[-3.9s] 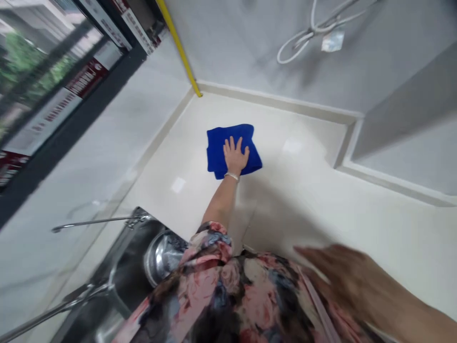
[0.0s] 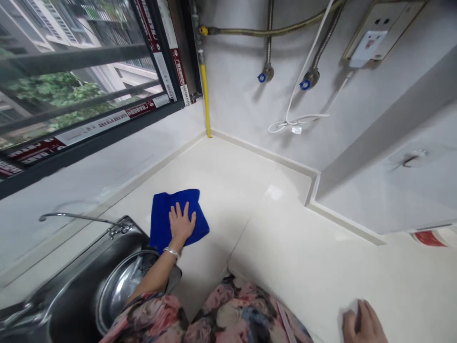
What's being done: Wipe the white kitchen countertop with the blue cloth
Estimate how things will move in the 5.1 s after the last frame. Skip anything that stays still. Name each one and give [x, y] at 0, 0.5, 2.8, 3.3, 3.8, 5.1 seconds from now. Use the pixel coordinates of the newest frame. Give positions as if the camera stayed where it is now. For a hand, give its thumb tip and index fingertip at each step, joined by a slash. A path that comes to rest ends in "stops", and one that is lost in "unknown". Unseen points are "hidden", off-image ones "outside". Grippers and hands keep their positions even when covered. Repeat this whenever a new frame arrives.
blue cloth: [178, 219] [219, 241] [198, 168] [175, 196] [206, 222] [235, 241]
left hand: [193, 213]/[186, 203] [237, 248]/[236, 229] [211, 165]/[206, 161] [189, 189]/[181, 184] [222, 218]/[216, 206] [244, 255]/[250, 242]

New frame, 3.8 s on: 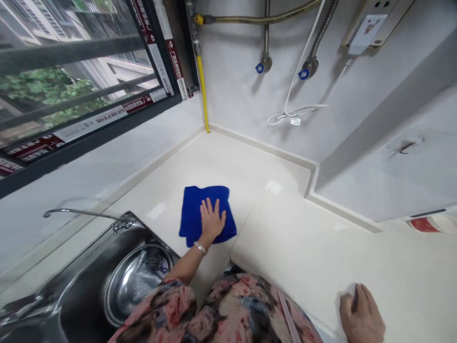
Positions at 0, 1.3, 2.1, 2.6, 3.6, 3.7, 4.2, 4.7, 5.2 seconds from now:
blue cloth: [207, 215] [236, 233] [180, 181] [208, 163] [281, 198] [280, 206] [281, 236] [251, 236] [195, 206]
left hand: [223, 211]/[217, 200] [245, 246]/[251, 233] [195, 175]/[185, 170] [224, 159]/[213, 156] [299, 212]/[300, 200] [299, 221]/[300, 207] [294, 254]/[300, 238] [260, 255]/[269, 242] [208, 207]/[207, 197]

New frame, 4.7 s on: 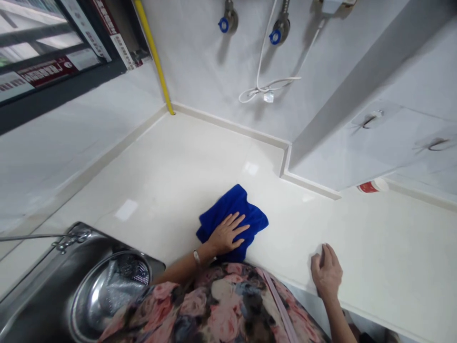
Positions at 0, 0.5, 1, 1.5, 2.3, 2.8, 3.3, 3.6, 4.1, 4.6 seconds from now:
blue cloth: [232, 224] [167, 203] [128, 187] [118, 179] [174, 155] [225, 178] [274, 229] [284, 242] [285, 239] [371, 285]
left hand: [243, 240]/[249, 226] [183, 202]/[180, 191] [147, 177]/[134, 174] [136, 168]/[121, 166] [193, 150]/[181, 145] [243, 183]/[238, 170] [290, 249]/[293, 229] [288, 259]/[298, 249] [246, 202]/[244, 190] [246, 203]/[240, 190]
right hand: [318, 255]/[323, 244] [318, 256]/[324, 245] [319, 257]/[325, 246] [319, 258]/[326, 247] [319, 259]/[326, 247] [317, 256]/[323, 245] [319, 253]/[323, 242] [329, 258]/[331, 245] [274, 246]/[278, 229] [357, 285]/[366, 274]

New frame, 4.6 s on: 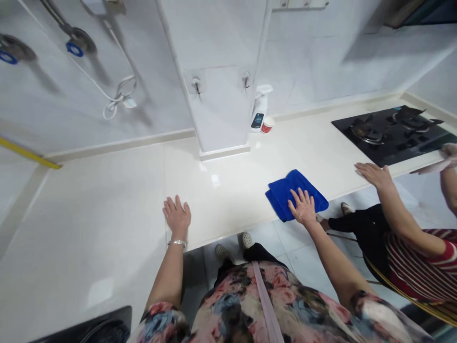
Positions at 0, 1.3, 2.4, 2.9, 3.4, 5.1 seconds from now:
blue cloth: [296, 195] [292, 175] [277, 193] [290, 160] [264, 152] [296, 163]
left hand: [185, 204]/[176, 198] [190, 218]/[177, 213] [189, 221]/[177, 214] unknown
right hand: [289, 202]/[291, 191] [280, 172]/[291, 166] [273, 192]/[272, 182] [282, 157]/[290, 151] [254, 150]/[261, 143] [288, 159]/[297, 154]

